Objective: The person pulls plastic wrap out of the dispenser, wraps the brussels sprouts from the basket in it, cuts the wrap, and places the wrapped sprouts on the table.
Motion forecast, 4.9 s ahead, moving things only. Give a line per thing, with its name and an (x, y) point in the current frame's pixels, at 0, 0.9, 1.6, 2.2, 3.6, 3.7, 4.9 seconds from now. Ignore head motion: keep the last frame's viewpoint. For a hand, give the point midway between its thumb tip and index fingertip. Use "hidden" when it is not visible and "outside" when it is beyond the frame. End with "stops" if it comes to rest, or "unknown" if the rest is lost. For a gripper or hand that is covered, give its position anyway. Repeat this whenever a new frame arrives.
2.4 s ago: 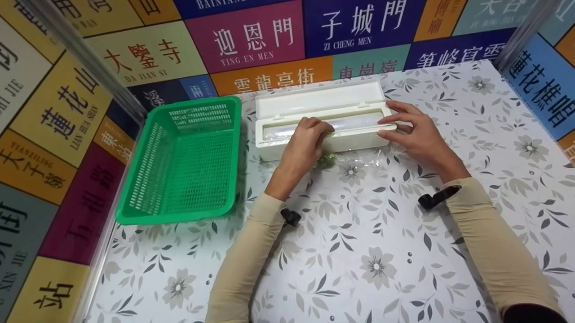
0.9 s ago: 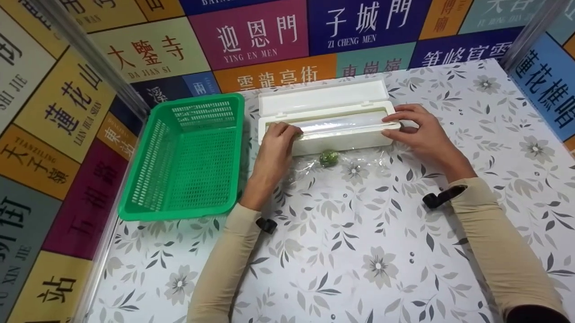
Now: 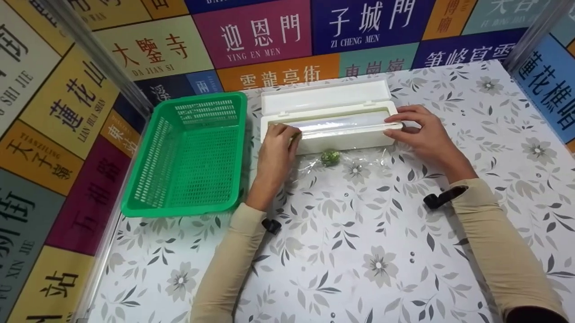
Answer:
left hand: (306, 131) (286, 131) (279, 131) (276, 131) (301, 135) (289, 133) (287, 147)
right hand: (393, 123) (394, 123) (393, 124) (394, 123) (371, 129) (384, 121) (399, 145)

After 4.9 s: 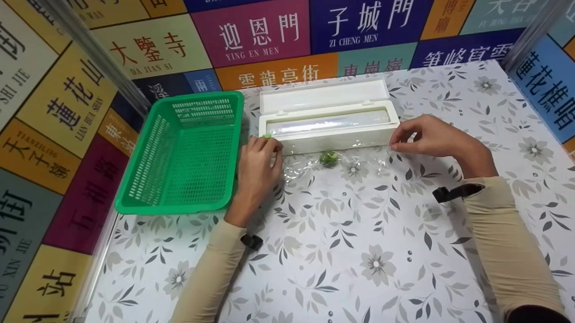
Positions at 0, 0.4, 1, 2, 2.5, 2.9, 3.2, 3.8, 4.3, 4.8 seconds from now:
green brussels sprout: (329, 159) (329, 159) (329, 159) (329, 159) (331, 159) (331, 162) (331, 163) (328, 168) (324, 187) (324, 187)
sheet of clear plastic wrap: (336, 162) (338, 162) (339, 162) (343, 159) (340, 159) (338, 164) (343, 174) (339, 182) (333, 199) (334, 197)
left hand: (285, 146) (289, 160) (293, 162) (315, 153) (329, 151) (331, 151) (332, 156) (324, 165) (315, 171) (331, 187)
right hand: (397, 144) (398, 157) (397, 156) (389, 132) (348, 151) (346, 155) (344, 150) (338, 163) (334, 180) (335, 179)

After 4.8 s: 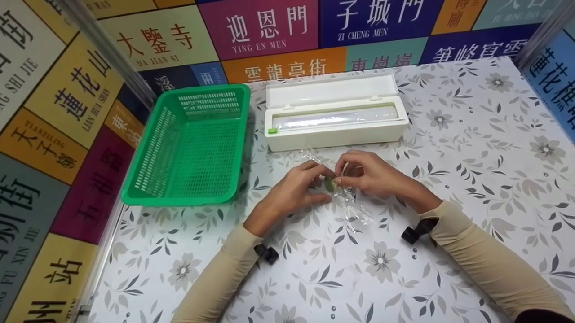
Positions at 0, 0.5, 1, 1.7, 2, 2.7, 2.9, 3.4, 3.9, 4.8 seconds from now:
sheet of clear plastic wrap: (340, 193) (334, 193) (330, 179) (329, 175) (329, 176) (330, 174) (329, 176) stops

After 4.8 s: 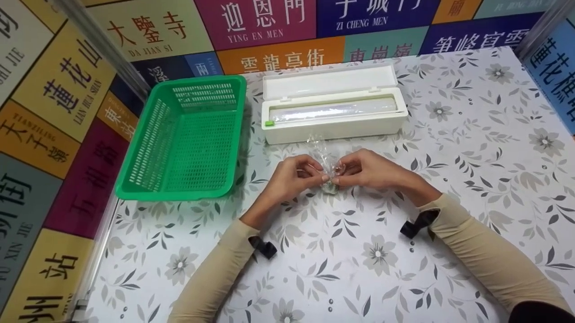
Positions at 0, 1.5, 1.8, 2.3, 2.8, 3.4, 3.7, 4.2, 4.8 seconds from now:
sheet of clear plastic wrap: (328, 173) (327, 174) (327, 173) (327, 178) (329, 181) (325, 183) (326, 186) (326, 181) (322, 182)
right hand: (339, 177) (335, 166) (333, 166) (335, 172) (336, 177) (338, 181) (335, 178) stops

